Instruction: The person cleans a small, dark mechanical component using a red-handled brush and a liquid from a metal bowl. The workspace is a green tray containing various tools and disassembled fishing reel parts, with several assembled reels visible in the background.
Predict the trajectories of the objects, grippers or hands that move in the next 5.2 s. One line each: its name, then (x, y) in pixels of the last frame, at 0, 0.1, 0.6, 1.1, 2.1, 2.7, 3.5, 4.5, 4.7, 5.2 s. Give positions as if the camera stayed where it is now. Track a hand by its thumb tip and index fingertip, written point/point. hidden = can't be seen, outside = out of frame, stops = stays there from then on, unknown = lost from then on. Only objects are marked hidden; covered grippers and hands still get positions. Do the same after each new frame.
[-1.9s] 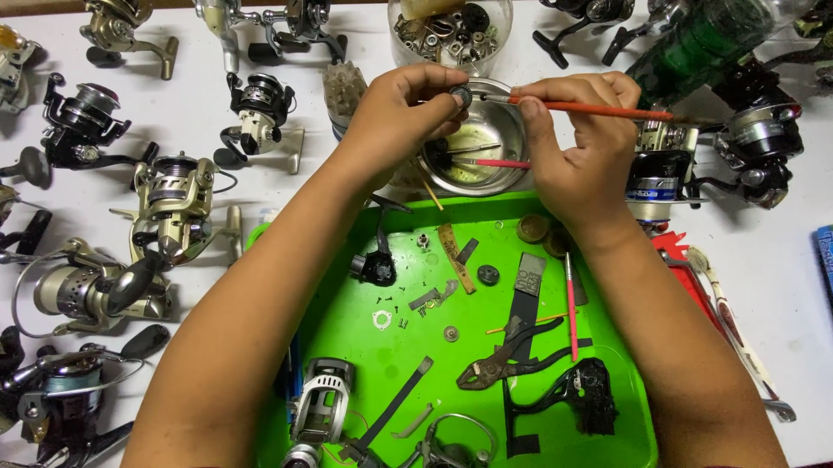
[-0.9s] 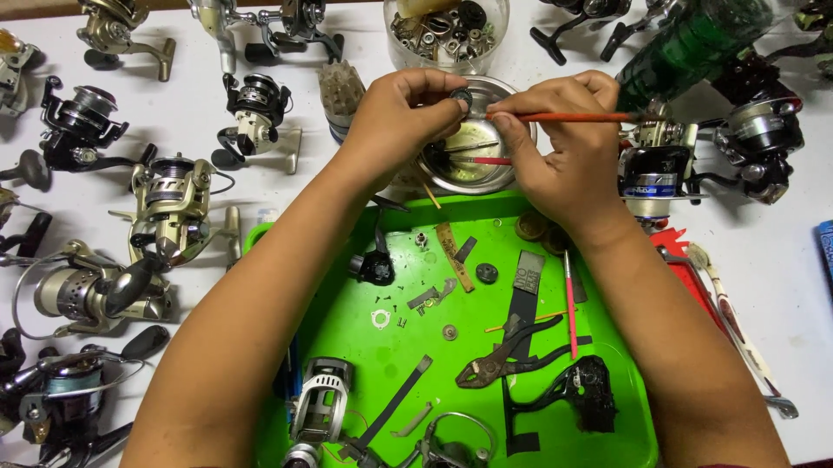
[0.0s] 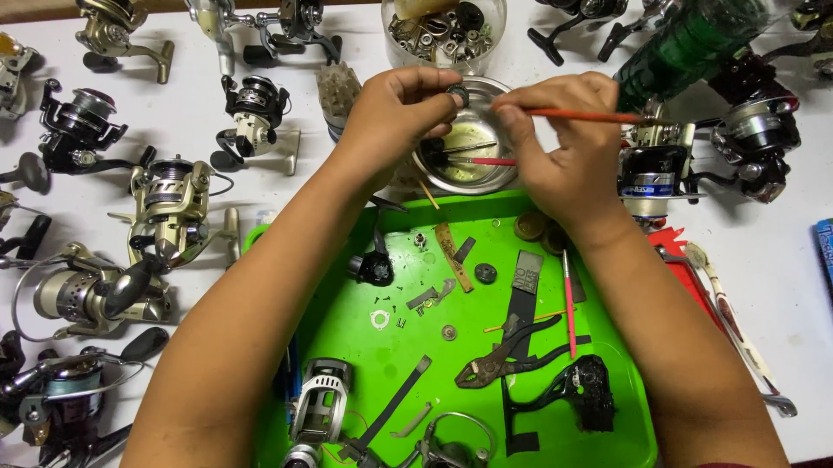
red-orange handled paintbrush: (568, 113) (566, 103) (510, 142) (575, 102) (569, 114) (568, 115) (552, 122) (512, 133) (513, 137) (526, 114)
left hand: (458, 99)/(461, 81) (457, 95)/(459, 77) (451, 93)/(454, 71) (454, 98)/(455, 73) (464, 115)/(462, 74) (464, 118)/(463, 73) (459, 109)/(464, 83) (454, 91)/(458, 72) stops
right hand: (503, 109)/(500, 106) (511, 99)/(509, 102) (473, 150)/(468, 135) (522, 96)/(515, 104) (509, 104)/(506, 103) (509, 107)/(509, 105) (489, 119)/(487, 117) (481, 143)/(476, 135) (474, 149)/(472, 138) (485, 121)/(483, 116)

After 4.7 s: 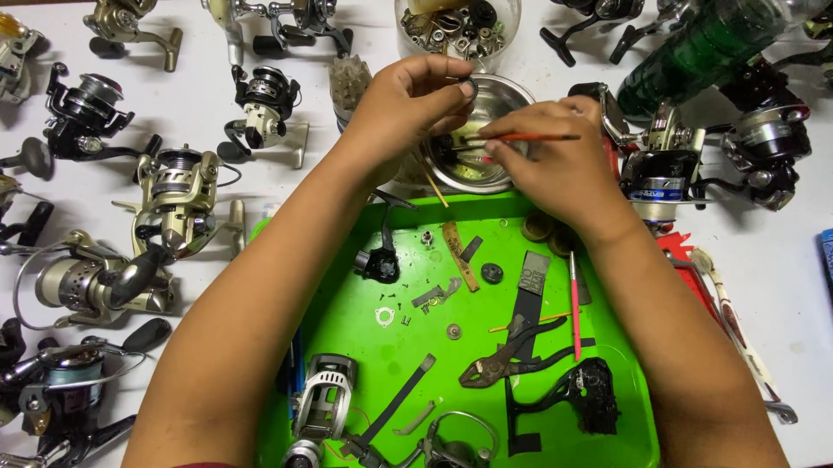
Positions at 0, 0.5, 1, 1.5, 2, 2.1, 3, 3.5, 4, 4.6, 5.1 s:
red-orange handled paintbrush: (525, 137) (539, 113) (585, 114) (573, 119) (576, 117) (576, 121) (585, 119) (597, 111) (524, 126) (591, 108) (584, 108)
left hand: (469, 91)/(471, 72) (467, 94)/(469, 69) (473, 103)/(475, 79) (474, 104)/(477, 83) (472, 100)/(473, 80) (473, 101)/(472, 81) (473, 99)/(473, 83) (473, 99)/(472, 79) (466, 112)/(477, 59) (457, 114)/(480, 70) (459, 119)/(483, 74)
right hand: (485, 148)/(483, 136) (497, 119)/(496, 114) (529, 99)/(524, 99) (513, 111)/(511, 112) (521, 106)/(516, 108) (515, 107)/(514, 108) (526, 106)/(520, 109) (542, 98)/(535, 102) (491, 139)/(493, 132) (532, 101)/(520, 105) (533, 104)/(522, 112)

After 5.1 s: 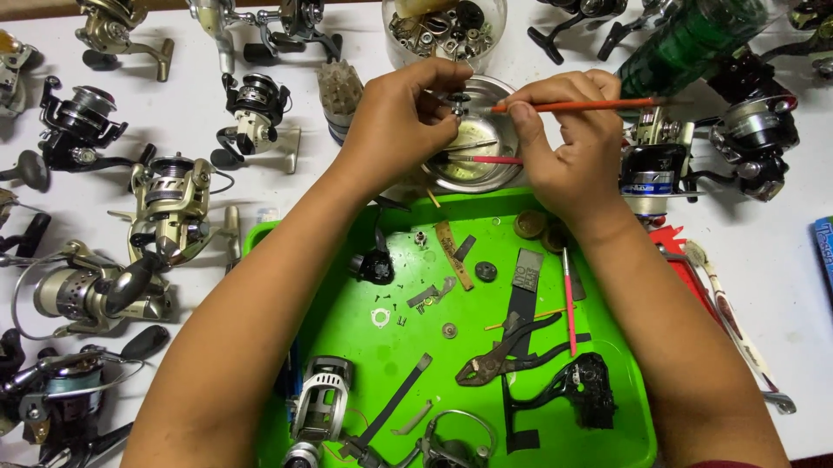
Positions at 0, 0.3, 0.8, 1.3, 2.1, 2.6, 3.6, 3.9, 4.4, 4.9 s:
red-orange handled paintbrush: (568, 105) (573, 110) (559, 117) (563, 112) (576, 101) (565, 107) (570, 112) (569, 108) (567, 113) (562, 128)
small dark metal reel gear: (459, 103) (457, 103) (457, 111) (457, 116) (456, 116) (462, 118) (458, 116) (457, 116) (460, 120) (462, 123)
left hand: (447, 120)/(469, 74) (444, 120)/(467, 83) (445, 127)/(472, 98) (453, 133)/(475, 102) (450, 132)/(465, 102) (453, 134)/(470, 106) (452, 132)/(468, 104) (451, 133)/(468, 105) (449, 139)/(472, 107) (446, 141)/(475, 106)
right hand: (518, 102)/(508, 111) (511, 103)/(503, 106) (499, 113)/(494, 115) (504, 111)/(492, 111) (503, 109)/(508, 104) (489, 119)/(494, 114) (493, 113)/(494, 112) (496, 109)/(500, 108) (489, 120)/(493, 117) (486, 134)/(486, 125)

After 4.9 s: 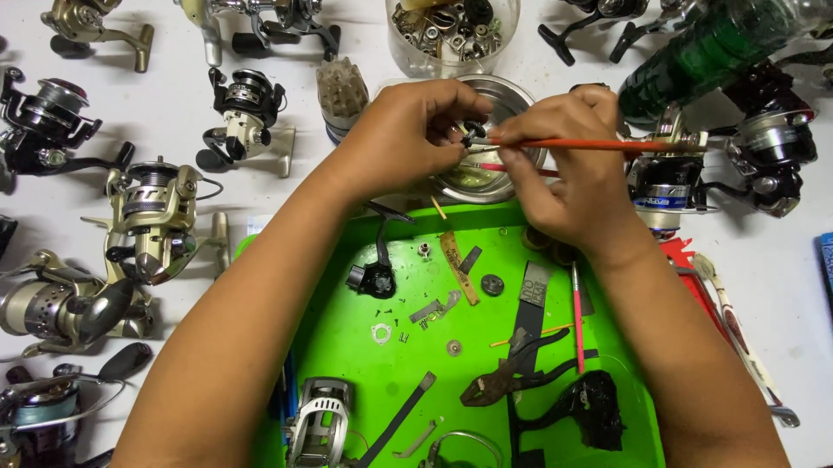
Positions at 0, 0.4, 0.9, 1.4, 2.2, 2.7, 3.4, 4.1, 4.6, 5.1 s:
red-orange handled paintbrush: (586, 144) (594, 143) (597, 134) (597, 130) (577, 152) (581, 148) (588, 143) (604, 139) (593, 155) (587, 144)
left hand: (454, 149)/(487, 113) (451, 144)/(486, 114) (453, 144)/(485, 105) (454, 148)/(488, 105) (447, 149)/(489, 108) (453, 150)/(484, 112) (477, 151)/(493, 110) (464, 142)/(481, 106) (461, 147)/(485, 94) (463, 153)/(487, 88)
right hand: (501, 147)/(502, 138) (510, 142)/(514, 137) (514, 138)/(511, 135) (520, 135)/(515, 127) (502, 148)/(497, 146) (511, 140)/(508, 139) (516, 134)/(512, 132) (520, 138)/(518, 134) stops

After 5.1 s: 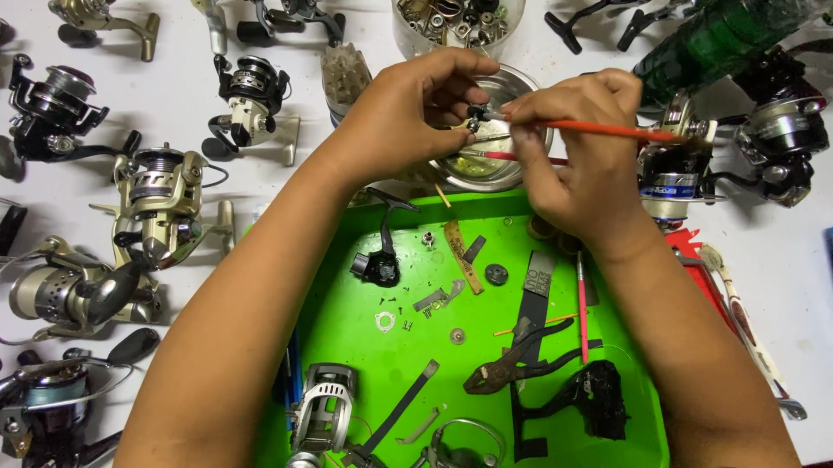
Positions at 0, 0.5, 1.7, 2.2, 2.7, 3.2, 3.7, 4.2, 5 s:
red-orange handled paintbrush: (594, 127) (592, 137) (609, 141) (589, 146) (588, 141) (589, 147) (600, 142) (597, 146) (577, 142)
left hand: (468, 139)/(492, 72) (463, 142)/(496, 73) (459, 142)/(498, 73) (458, 144)/(503, 78) (455, 141)/(502, 79) (461, 146)/(505, 81) (459, 146)/(502, 83) (458, 145)/(505, 85) (461, 146)/(503, 97)

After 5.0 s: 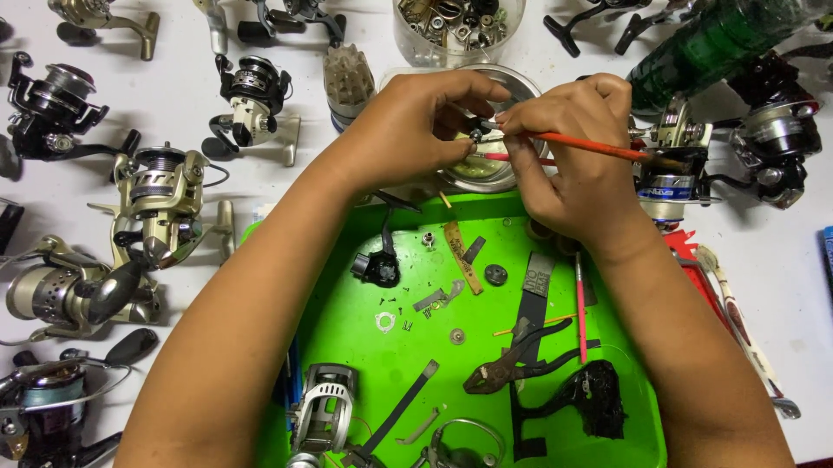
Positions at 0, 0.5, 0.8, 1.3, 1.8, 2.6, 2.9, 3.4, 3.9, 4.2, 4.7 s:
red-orange handled paintbrush: (578, 143) (581, 141) (584, 146) (596, 146) (590, 147) (531, 128) (513, 128) (625, 109) (583, 132) (591, 139) (587, 149)
small dark metal reel gear: (479, 129) (479, 122) (477, 124) (479, 126) (477, 128) (466, 104) (464, 105) (466, 110) (471, 116) stops
left hand: (461, 147)/(504, 99) (467, 143)/(504, 86) (463, 142)/(502, 81) (462, 145)/(507, 83) (461, 147)/(506, 88) (459, 125)/(489, 60) (456, 125)/(486, 62) (456, 126)/(490, 59) (465, 140)/(497, 65) (466, 139)/(497, 62) (458, 137)/(501, 65)
right hand: (512, 129)/(509, 129) (517, 125)/(514, 126) (516, 124)/(512, 128) (519, 127)/(516, 129) (515, 134)/(512, 135) (499, 136)/(498, 126) (485, 141)/(481, 129) (551, 108)/(532, 111) (515, 125)/(506, 119) (525, 127)/(514, 125) (519, 129)/(510, 128)

